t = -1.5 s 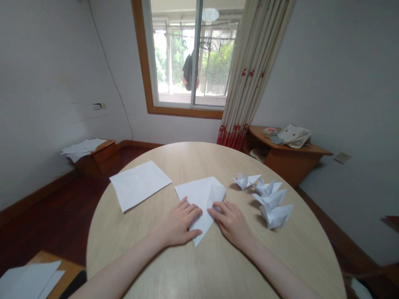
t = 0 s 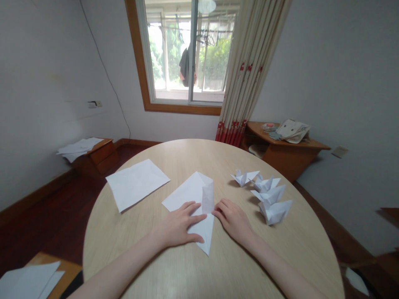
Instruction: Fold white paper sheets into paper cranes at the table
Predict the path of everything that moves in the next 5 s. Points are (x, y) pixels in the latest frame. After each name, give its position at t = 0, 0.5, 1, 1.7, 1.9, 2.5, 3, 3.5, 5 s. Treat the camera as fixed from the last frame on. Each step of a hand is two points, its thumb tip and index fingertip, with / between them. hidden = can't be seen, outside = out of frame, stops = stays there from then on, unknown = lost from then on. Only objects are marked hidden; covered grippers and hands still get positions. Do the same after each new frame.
left hand: (203, 245)/(207, 217) (203, 245)/(205, 216) (203, 236)/(205, 217) (195, 227)/(205, 218) (196, 227)/(205, 217) (196, 228)/(205, 217) (196, 229)/(205, 217) (198, 230)/(205, 218) (207, 258)/(207, 217)
right hand: (215, 210)/(217, 213) (216, 208)/(219, 215) (215, 211)/(217, 217) (215, 225)/(217, 231) (215, 230)/(216, 236) (215, 247)/(215, 251) (216, 257)/(217, 254) (212, 249)/(217, 252) (216, 209)/(213, 212)

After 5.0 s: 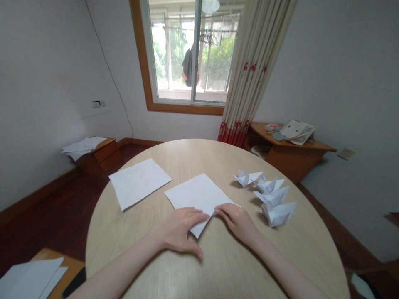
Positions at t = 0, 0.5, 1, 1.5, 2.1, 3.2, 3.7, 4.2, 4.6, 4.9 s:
left hand: (208, 259)/(209, 218) (199, 214)/(198, 214) (192, 206)/(193, 195) (202, 214)/(201, 213) (204, 220)/(202, 216) (202, 223)/(202, 215) stops
right hand: (217, 210)/(214, 212) (215, 211)/(217, 218) (215, 214)/(216, 220) (213, 215)/(214, 219) (212, 215)/(213, 219) (213, 216)/(212, 219) (208, 223)/(211, 230) (224, 226)/(226, 232) (233, 229)/(237, 233) (238, 230)/(240, 230)

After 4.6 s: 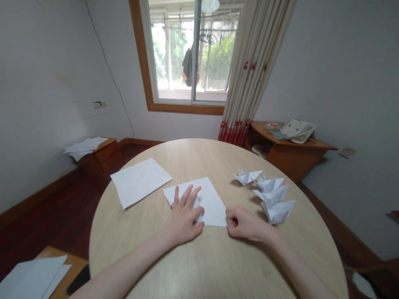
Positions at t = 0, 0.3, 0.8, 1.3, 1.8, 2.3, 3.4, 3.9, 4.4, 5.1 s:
left hand: (203, 222)/(202, 214) (203, 222)/(202, 215) (203, 223)/(201, 216) (203, 223)/(201, 215) (203, 221)/(203, 210) (197, 210)/(201, 191) (196, 204)/(197, 201) (202, 227)/(196, 198) (202, 225)/(197, 198) (191, 214)/(192, 196)
right hand: (233, 227)/(237, 230) (237, 228)/(240, 227) (237, 226)/(242, 227) (241, 226)/(243, 231) (230, 213)/(236, 220) (220, 207)/(211, 204) (212, 222)/(207, 205) (211, 225)/(202, 205) (211, 227)/(204, 207) (215, 229)/(209, 209)

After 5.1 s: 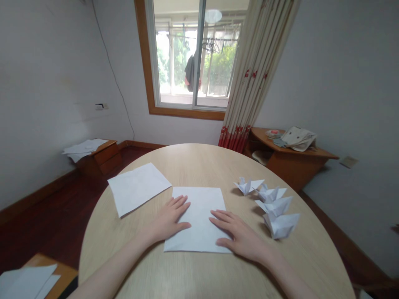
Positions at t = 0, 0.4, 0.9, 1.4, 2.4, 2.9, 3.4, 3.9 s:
white paper sheet for folding: (199, 218) (200, 217) (200, 217) (200, 217) (202, 207) stops
left hand: (190, 225)/(191, 204) (183, 211)/(186, 195) (175, 213)/(184, 203) (167, 226)/(181, 217) (181, 203)/(177, 187) (182, 203)/(181, 186) (190, 213)/(199, 202) (195, 221)/(199, 211)
right hand: (215, 243)/(209, 219) (219, 220)/(216, 202) (227, 216)/(216, 208) (227, 222)/(218, 216) (229, 206)/(227, 200) (228, 210)/(232, 194) (210, 220)/(204, 202) (206, 225)/(200, 206)

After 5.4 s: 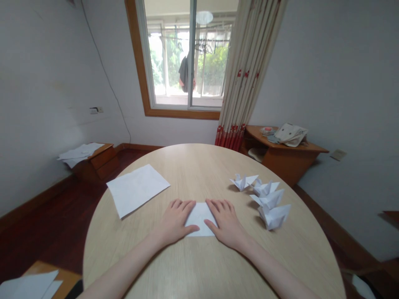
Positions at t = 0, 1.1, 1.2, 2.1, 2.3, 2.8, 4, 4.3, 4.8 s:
left hand: (199, 227)/(197, 204) (193, 210)/(189, 205) (193, 209)/(189, 206) (197, 217)/(197, 203) (197, 218)/(196, 209) (195, 219)/(199, 212) (198, 221)/(200, 209) (197, 224)/(201, 212) (194, 221)/(200, 225)
right hand: (207, 219)/(204, 201) (214, 211)/(213, 205) (216, 210)/(215, 207) (224, 215)/(214, 206) (225, 217)/(213, 213) (223, 216)/(218, 221) (220, 217)/(211, 212) (222, 224)/(211, 212) (224, 221)/(211, 211)

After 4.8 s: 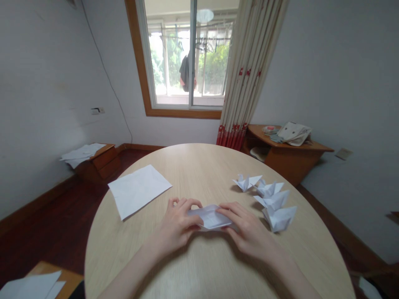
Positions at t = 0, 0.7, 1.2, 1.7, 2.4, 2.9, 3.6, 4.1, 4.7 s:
white paper sheet for folding: (210, 218) (208, 221) (207, 215) (206, 212) (207, 205) (210, 201) (211, 206) stops
left hand: (197, 223)/(202, 227) (191, 225)/(206, 213) (186, 215)/(194, 213) (185, 210)/(191, 212) (171, 211)/(188, 194) (179, 204)/(190, 196) (190, 203)/(194, 200) (191, 206)/(196, 207) (201, 225)/(199, 197)
right hand: (227, 224)/(214, 213) (232, 230)/(208, 211) (233, 219)/(220, 209) (231, 214)/(223, 216) (232, 209)/(225, 205) (235, 208)/(227, 200) (231, 206)/(226, 202) (227, 207)/(221, 201) (227, 215)/(223, 188)

